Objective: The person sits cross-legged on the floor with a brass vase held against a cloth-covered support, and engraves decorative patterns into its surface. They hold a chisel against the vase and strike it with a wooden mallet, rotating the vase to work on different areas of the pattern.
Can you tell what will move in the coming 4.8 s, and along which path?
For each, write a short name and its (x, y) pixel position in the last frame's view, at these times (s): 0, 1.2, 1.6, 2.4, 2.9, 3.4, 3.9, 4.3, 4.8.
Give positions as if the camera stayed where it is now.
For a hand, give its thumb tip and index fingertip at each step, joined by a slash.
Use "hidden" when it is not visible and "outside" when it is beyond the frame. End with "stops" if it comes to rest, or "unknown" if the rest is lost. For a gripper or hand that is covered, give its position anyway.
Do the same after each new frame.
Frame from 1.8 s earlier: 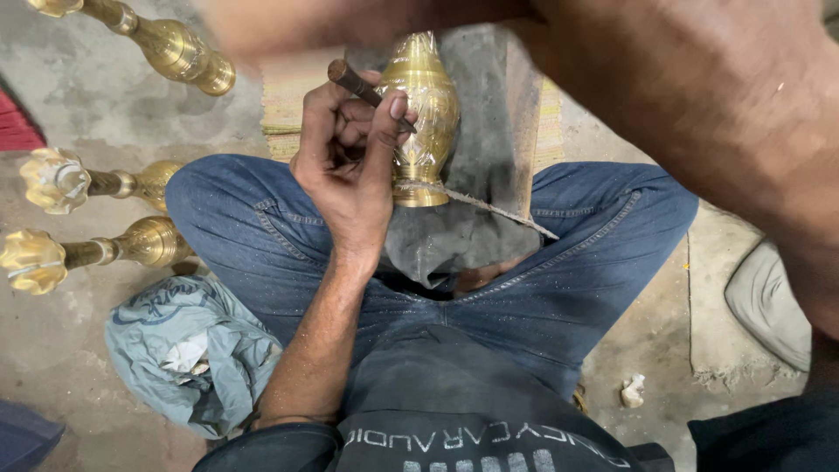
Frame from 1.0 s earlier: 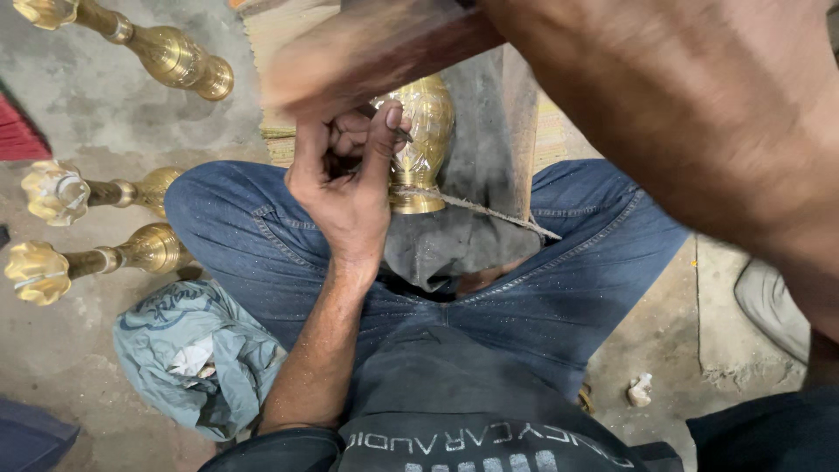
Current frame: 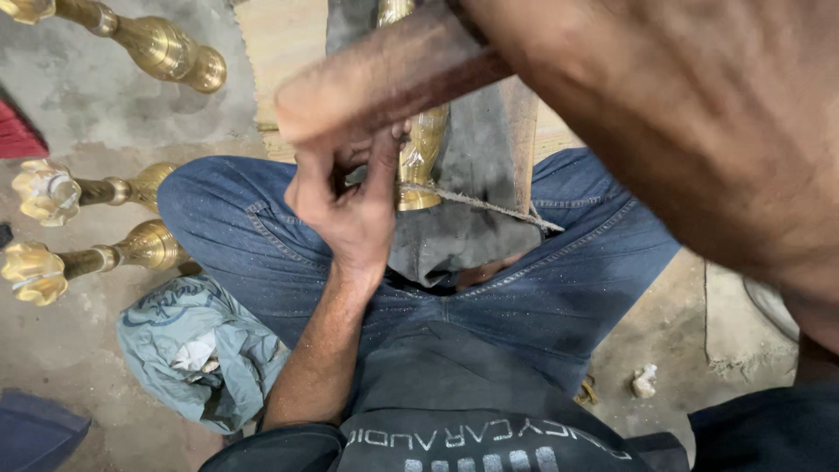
metal chisel: hidden hidden hidden hidden (397, 94) hidden hidden hidden (391, 122)
wooden block mallet: hidden (402, 151) (444, 125) (505, 56) (519, 42) (488, 89) (495, 67) (491, 75) (488, 66)
left hand: (388, 128)/(357, 121) (387, 157)/(352, 159) (375, 152)/(355, 146) (415, 117)/(391, 91) (414, 120)/(390, 91) (398, 149)/(380, 137) (405, 132)/(388, 111) (411, 129)/(386, 99) (403, 140)/(382, 116)

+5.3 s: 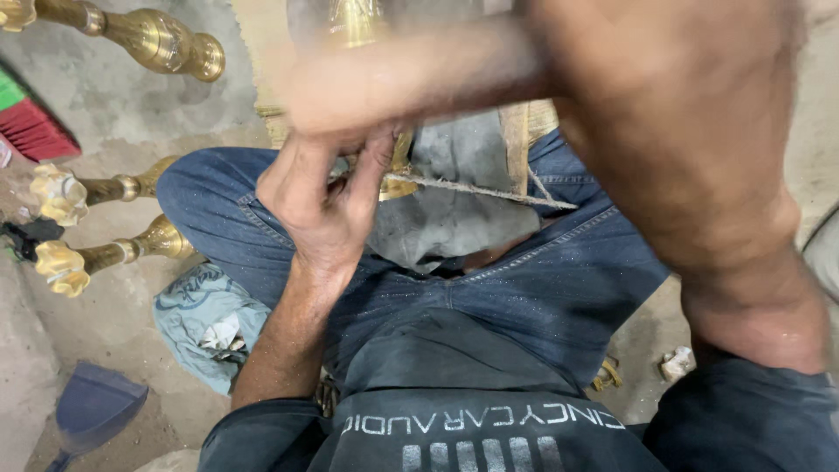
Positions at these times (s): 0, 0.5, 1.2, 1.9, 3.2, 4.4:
metal chisel: hidden hidden hidden (428, 145) (318, 90) (343, 41)
wooden block mallet: (452, 72) (451, 108) (473, 121) (599, 156) (404, 8) outside
engraved brass vase: (393, 147) (393, 147) (393, 147) (393, 147) (381, 79) (380, 86)
left hand: (384, 132)/(355, 122) (389, 151)/(363, 137) (385, 160)/(365, 139) (416, 158)/(403, 131) (319, 80)/(314, 63) (373, 39)/(349, 53)
right hand: (598, 50)/(574, 39) (589, 46)/(570, 36) (573, 45)/(576, 37) (596, 42)/(607, 35) (405, 118)/outside outside

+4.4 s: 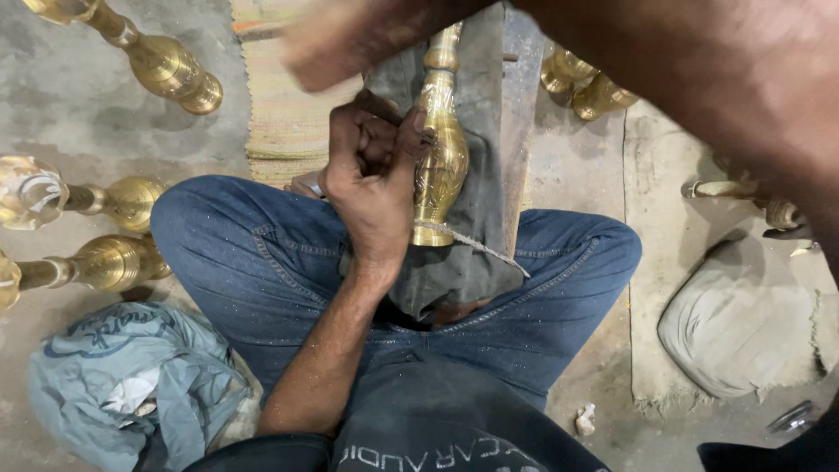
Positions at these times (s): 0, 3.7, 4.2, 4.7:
metal chisel: (389, 115) (435, 93) (443, 87) (424, 69)
wooden block mallet: (387, 26) hidden hidden (566, 50)
left hand: (416, 121)/(391, 125) (453, 111)/(428, 97) (459, 110)/(438, 83) (441, 102)/(430, 72)

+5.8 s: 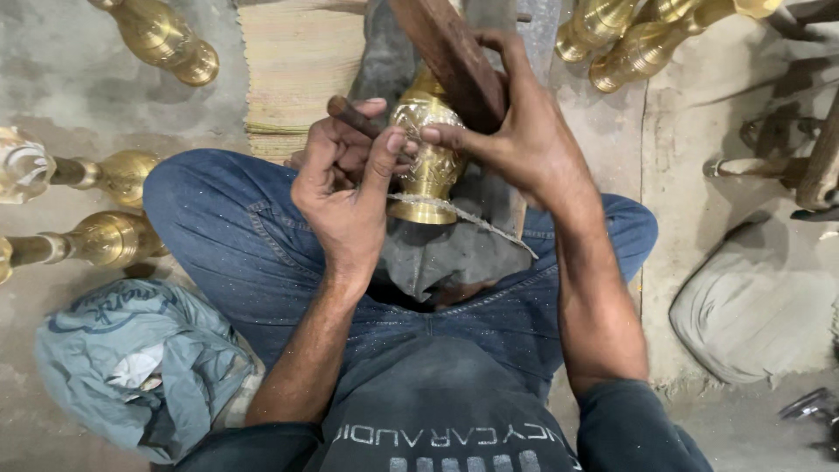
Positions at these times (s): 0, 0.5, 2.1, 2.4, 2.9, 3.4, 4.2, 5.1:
metal chisel: (367, 128) (398, 118) (403, 106) (409, 118) (410, 116) (412, 122) (415, 135) hidden
wooden block mallet: (452, 55) (482, 68) hidden (454, 74) hidden hidden (497, 86) (499, 130)
engraved brass vase: (427, 128) (431, 120) (445, 129) stops
left hand: (393, 137)/(376, 114) (423, 133)/(395, 94) (422, 120)/(402, 100) (427, 127)/(406, 100) (429, 131)/(409, 106) (434, 142)/(409, 114) (433, 158)/(411, 138) (430, 170)/(413, 150)
right hand: (440, 133)/(493, 34) (441, 122)/(481, 39) (579, 72)/(593, 64) (578, 82)/(588, 75) unknown

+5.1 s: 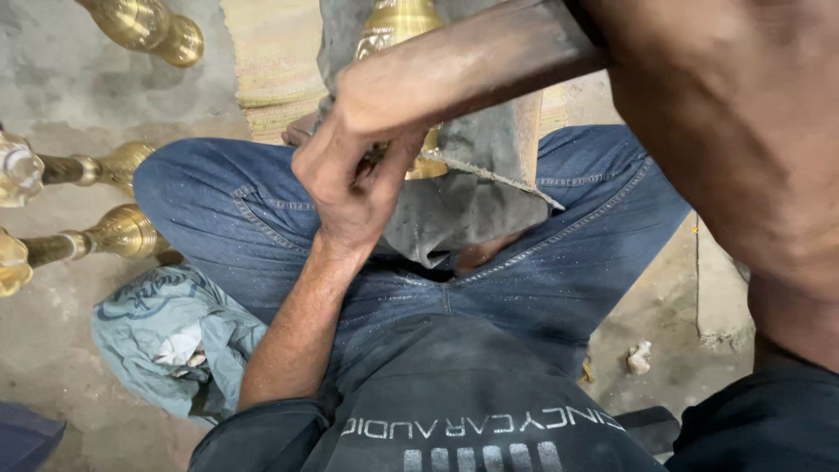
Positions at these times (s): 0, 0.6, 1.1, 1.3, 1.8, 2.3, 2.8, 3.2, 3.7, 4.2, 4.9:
metal chisel: hidden hidden hidden (451, 61) (466, 55) (474, 58) (473, 61) (473, 67) (472, 67) (470, 79) (461, 81)
wooden block mallet: (492, 63) (423, 13) (527, 11) (569, 12) (684, 33) (679, 38) (727, 27) (645, 30) (729, 28) (672, 43) (675, 37)
engraved brass vase: (400, 37) (403, 80) stops
left hand: (424, 124)/(398, 103) outside (389, 6)/outside (450, 93)/(450, 37) (459, 94)/(461, 31) (467, 94)/(476, 35) (464, 99)/(471, 43) (456, 100)/(468, 46) (457, 105)/(466, 53) (453, 118)/(460, 65) (448, 116)/(457, 61)
right hand: (599, 77)/(613, 40) (415, 97)/outside (475, 52)/outside (536, 61)/(580, 4) (641, 60)/(681, 32) (636, 57)/(676, 43) (637, 75)/(650, 53) (615, 68)/(640, 67) (633, 62)/(657, 56) (608, 72)/(636, 58) (633, 62)/outside

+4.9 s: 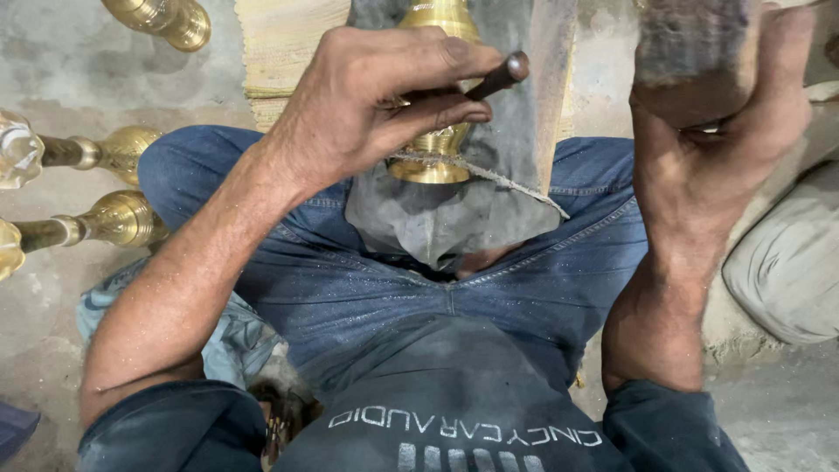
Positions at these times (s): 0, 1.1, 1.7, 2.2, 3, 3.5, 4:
metal chisel: (485, 87) (484, 108) (492, 102) (492, 110) (482, 123) (478, 130) (308, 20)
wooden block mallet: (695, 59) (756, 77) (644, 79) (752, 79) (714, 77) (607, 110) (580, 264)
left hand: (468, 120)/(484, 66) (465, 136)/(487, 83) (474, 133)/(480, 82) (472, 140)/(492, 91) (458, 148)/(489, 102) (465, 151)/(491, 112) (322, 15)/outside
right hand: (651, 80)/(714, 22) (650, 93)/(687, 75) (650, 91)/(706, 41) (654, 70)/(711, 43) (665, 58)/(692, 59) (646, 158)/(662, 129) (547, 180)/(604, 132)

